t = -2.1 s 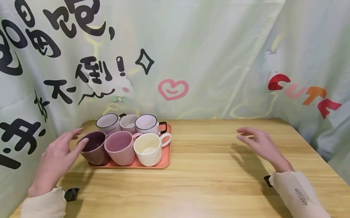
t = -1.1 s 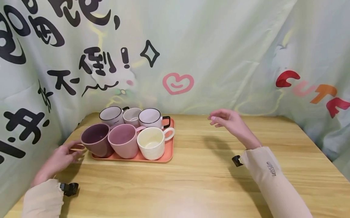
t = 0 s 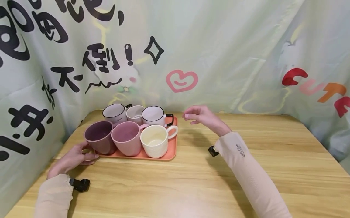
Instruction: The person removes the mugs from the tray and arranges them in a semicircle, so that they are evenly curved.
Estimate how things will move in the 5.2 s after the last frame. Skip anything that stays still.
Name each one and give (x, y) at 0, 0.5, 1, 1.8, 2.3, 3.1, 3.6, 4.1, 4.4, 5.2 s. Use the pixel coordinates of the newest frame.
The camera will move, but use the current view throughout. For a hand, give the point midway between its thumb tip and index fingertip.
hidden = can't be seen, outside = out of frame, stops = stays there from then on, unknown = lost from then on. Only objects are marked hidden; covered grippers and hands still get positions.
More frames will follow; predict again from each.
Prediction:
cream mug: (155, 141) (155, 141) (155, 141) (155, 141) (155, 141) (182, 135) (195, 137) (201, 141) (204, 144) (204, 145)
right hand: (187, 116) (179, 117) (174, 121) (166, 132) (172, 132) (200, 128) (211, 129) (218, 134) (221, 136) (221, 140)

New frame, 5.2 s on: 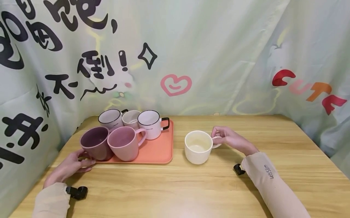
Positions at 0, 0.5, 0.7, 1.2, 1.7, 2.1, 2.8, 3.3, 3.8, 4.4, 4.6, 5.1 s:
right hand: (216, 141) (215, 140) (213, 139) (211, 125) (201, 110) (189, 106) (168, 111) (159, 119) (153, 125) (147, 129) (147, 131) (144, 132)

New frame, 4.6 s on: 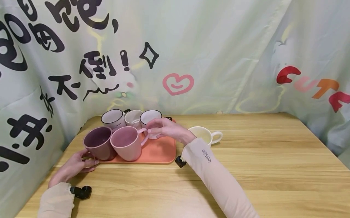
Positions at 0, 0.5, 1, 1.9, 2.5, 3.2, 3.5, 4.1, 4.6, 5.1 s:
pink mug: (126, 144) (127, 143) (130, 143) (136, 137) (144, 127) (159, 116) (169, 112) (183, 107) (192, 107) (198, 110)
right hand: (149, 131) (146, 132) (146, 136) (152, 131) (161, 123) (177, 112) (188, 108) (201, 105) (209, 105) (215, 108)

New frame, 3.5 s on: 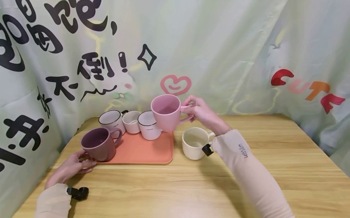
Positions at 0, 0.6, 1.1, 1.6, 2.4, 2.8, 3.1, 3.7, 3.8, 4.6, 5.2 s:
pink mug: (166, 113) (180, 108) (189, 108) (195, 111) (203, 118) (206, 120) (208, 121) (207, 123) stops
right hand: (185, 108) (198, 106) (206, 106) (211, 109) (219, 117) (222, 119) (225, 121) (223, 122) (224, 122) (222, 124) (219, 105)

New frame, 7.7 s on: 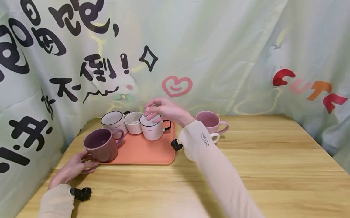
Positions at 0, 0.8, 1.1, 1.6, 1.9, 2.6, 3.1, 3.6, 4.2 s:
dark purple mug: (101, 145) (101, 145) (101, 145) (101, 145) (101, 145) (101, 145) (103, 145) (103, 145) (105, 138)
right hand: (148, 109) (134, 124) (129, 127) (128, 126) (126, 127) (122, 131) (123, 134) (118, 141) (121, 133)

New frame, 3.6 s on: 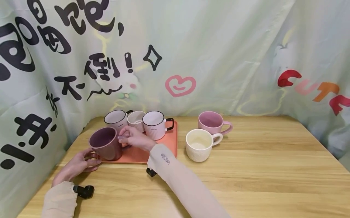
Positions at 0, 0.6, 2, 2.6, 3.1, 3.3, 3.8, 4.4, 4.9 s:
dark purple mug: (106, 144) (108, 137) (116, 117) (129, 114) (147, 106) (152, 104) (164, 102) (180, 99) (194, 96)
right hand: (121, 140) (124, 132) (134, 112) (147, 108) (164, 101) (170, 99) (181, 97) (197, 95) (210, 94)

